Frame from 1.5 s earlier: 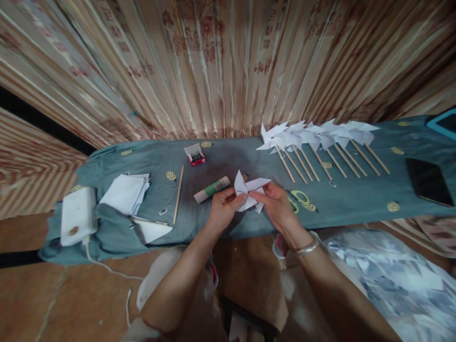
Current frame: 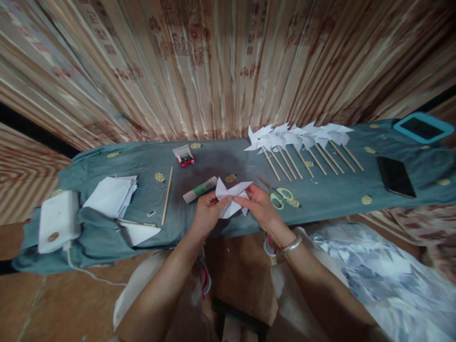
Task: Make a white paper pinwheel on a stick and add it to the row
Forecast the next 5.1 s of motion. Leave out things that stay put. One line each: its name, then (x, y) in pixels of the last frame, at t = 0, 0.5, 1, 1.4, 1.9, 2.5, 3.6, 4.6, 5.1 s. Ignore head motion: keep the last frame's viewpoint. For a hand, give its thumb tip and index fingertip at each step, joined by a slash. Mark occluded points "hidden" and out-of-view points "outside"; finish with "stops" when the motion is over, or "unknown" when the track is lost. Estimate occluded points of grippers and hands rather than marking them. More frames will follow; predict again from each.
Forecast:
white paper pinwheel head: (233, 198) (234, 199) (247, 199) (254, 208) (234, 204) (237, 208) (250, 218) (245, 225) (247, 228)
wooden stick: (167, 196) (167, 196) (167, 196) (167, 196) (167, 196) (166, 196) (227, 222) (230, 231) (227, 236)
left hand: (236, 197)/(233, 196) (239, 198)/(235, 197) (255, 200)/(246, 196) (248, 210)/(240, 201) (164, 182)/(153, 172) (172, 176)/(167, 170) (236, 207)/(235, 202) (249, 224)/(242, 220) (250, 228)/(246, 227)
right hand: (232, 198)/(235, 190) (233, 199)/(236, 190) (247, 202)/(248, 190) (255, 209)/(251, 195) (235, 207)/(234, 194) (238, 209)/(236, 197) (253, 219)/(254, 201) (259, 223)/(257, 201) (261, 226)/(252, 211)

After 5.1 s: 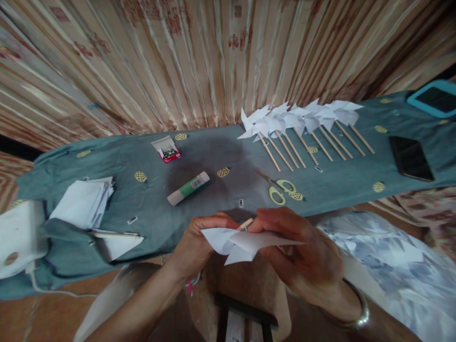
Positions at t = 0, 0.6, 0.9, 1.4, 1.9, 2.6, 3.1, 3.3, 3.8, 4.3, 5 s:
white paper pinwheel head: (239, 243) (242, 242) (245, 223) (241, 208) (234, 219) (226, 214) (227, 211) (227, 212) (227, 212) (227, 211) (224, 209)
wooden stick: (217, 248) (219, 249) (220, 249) (221, 254) (224, 270) (230, 263) (233, 259) stops
left hand: (244, 239)/(240, 236) (245, 239)/(241, 235) (247, 239)/(241, 229) (243, 227)/(238, 218) (237, 238)/(232, 225) (235, 249)/(235, 239) (236, 241)/(235, 238) (236, 240)/(236, 239) (236, 240)/(237, 237) (237, 240)/(237, 236) (232, 240)/(234, 236)
right hand: (259, 237)/(245, 222) (259, 237)/(252, 216) (252, 220)/(254, 201) (240, 211)/(240, 198) (235, 225)/(232, 213) (227, 216)/(222, 207) (227, 214)/(224, 207) (229, 212)/(226, 207) (228, 212)/(227, 207) stops

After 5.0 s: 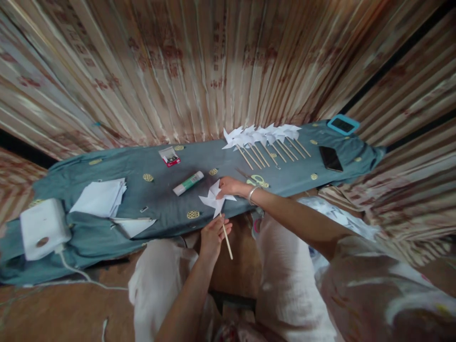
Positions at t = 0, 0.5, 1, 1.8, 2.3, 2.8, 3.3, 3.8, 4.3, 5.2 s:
white paper pinwheel head: (216, 198) (217, 189) (212, 150) (219, 151) (233, 156) (229, 155) (227, 154) (227, 154) (228, 154) (235, 157)
wooden stick: (224, 230) (222, 224) (218, 182) (220, 180) (228, 184) (226, 182) (225, 181) (225, 181) (226, 181) (230, 185)
left hand: (223, 218)/(224, 216) (221, 214)/(224, 209) (219, 173)/(219, 171) (225, 174)/(222, 175) (234, 180)/(230, 181) (231, 179)/(227, 179) (230, 178)/(225, 179) (231, 178)/(226, 178) (233, 178)/(227, 179) (235, 181)/(232, 182)
right hand: (217, 201)/(217, 195) (215, 185)/(219, 189) (231, 169)/(225, 181) (229, 173)/(234, 182) (244, 154)/(245, 158) (240, 158)/(241, 164) (234, 163)/(235, 170) (238, 155)/(237, 166) (236, 159)/(238, 166) (248, 150)/(239, 153)

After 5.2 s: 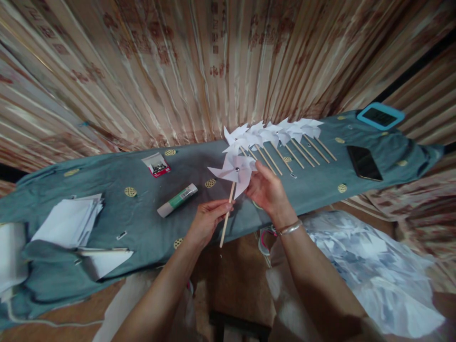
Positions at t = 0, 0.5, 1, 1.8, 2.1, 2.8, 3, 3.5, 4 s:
white paper pinwheel head: (237, 169) (237, 169) (231, 167) (226, 165) (227, 166) (233, 168) (231, 167) (226, 164) (226, 164)
left hand: (236, 205)/(233, 202) (237, 205)/(234, 203) (233, 201)/(229, 199) (230, 199)/(225, 196) (231, 200)/(226, 197) (233, 203)/(229, 200) (233, 202)/(228, 199) (231, 200)/(224, 196) (231, 199)/(224, 196)
right hand: (254, 161)/(241, 164) (245, 169)/(241, 168) (243, 172)/(242, 170) (235, 181)/(241, 186) (228, 185)/(234, 192) (251, 166)/(252, 169) (248, 169)/(250, 173) (240, 177)/(244, 182) (230, 183)/(235, 190)

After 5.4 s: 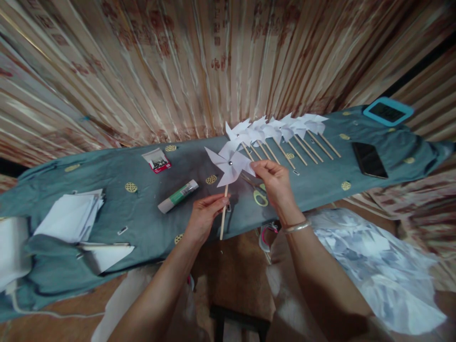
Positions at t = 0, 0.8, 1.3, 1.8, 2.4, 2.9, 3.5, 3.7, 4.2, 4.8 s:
white paper pinwheel head: (230, 163) (227, 161) (226, 160) (228, 160) (206, 150) (224, 164) (215, 165) (213, 165) (210, 164) (210, 162)
wooden stick: (225, 201) (223, 200) (222, 199) (225, 200) (212, 193) (222, 206) (216, 205) (214, 203) stops
left hand: (233, 199)/(227, 197) (230, 197)/(225, 193) (230, 196)/(224, 194) (230, 196)/(226, 192) (217, 188)/(214, 184) (229, 200)/(227, 198) (220, 199)/(218, 197) (218, 199)/(216, 196) stops
right hand: (250, 163)/(253, 170) (243, 169)/(248, 178) (231, 178)/(238, 185) (224, 184)/(231, 194) (226, 185)/(228, 194) (241, 161)/(243, 168) (229, 168)/(234, 178) (224, 170)/(232, 181) (217, 174)/(229, 187) (216, 176)/(226, 188)

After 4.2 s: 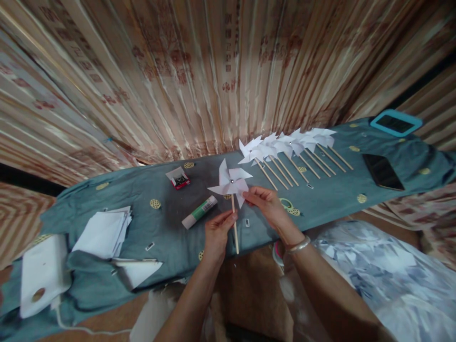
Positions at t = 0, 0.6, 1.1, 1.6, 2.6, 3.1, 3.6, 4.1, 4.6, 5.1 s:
white paper pinwheel head: (232, 181) (232, 180) (236, 182) (236, 183) (242, 187) (239, 186) (233, 183) (230, 180) stops
wooden stick: (234, 219) (234, 217) (237, 220) (237, 221) (241, 226) (239, 225) (235, 221) stops
left hand: (239, 213)/(235, 211) (239, 214)/(235, 211) (241, 217)/(238, 214) (242, 217)/(238, 213) (248, 222)/(244, 220) (246, 219)/(241, 216) (240, 217)/(237, 213) stops
right hand: (242, 193)/(251, 204) (241, 195)/(248, 204) (248, 187)/(246, 192) (248, 187)/(246, 189) (246, 187)/(244, 182) (243, 189)/(241, 184) (252, 183)/(253, 186) (242, 193)/(247, 200) (235, 201)/(243, 207) (246, 188)/(250, 202)

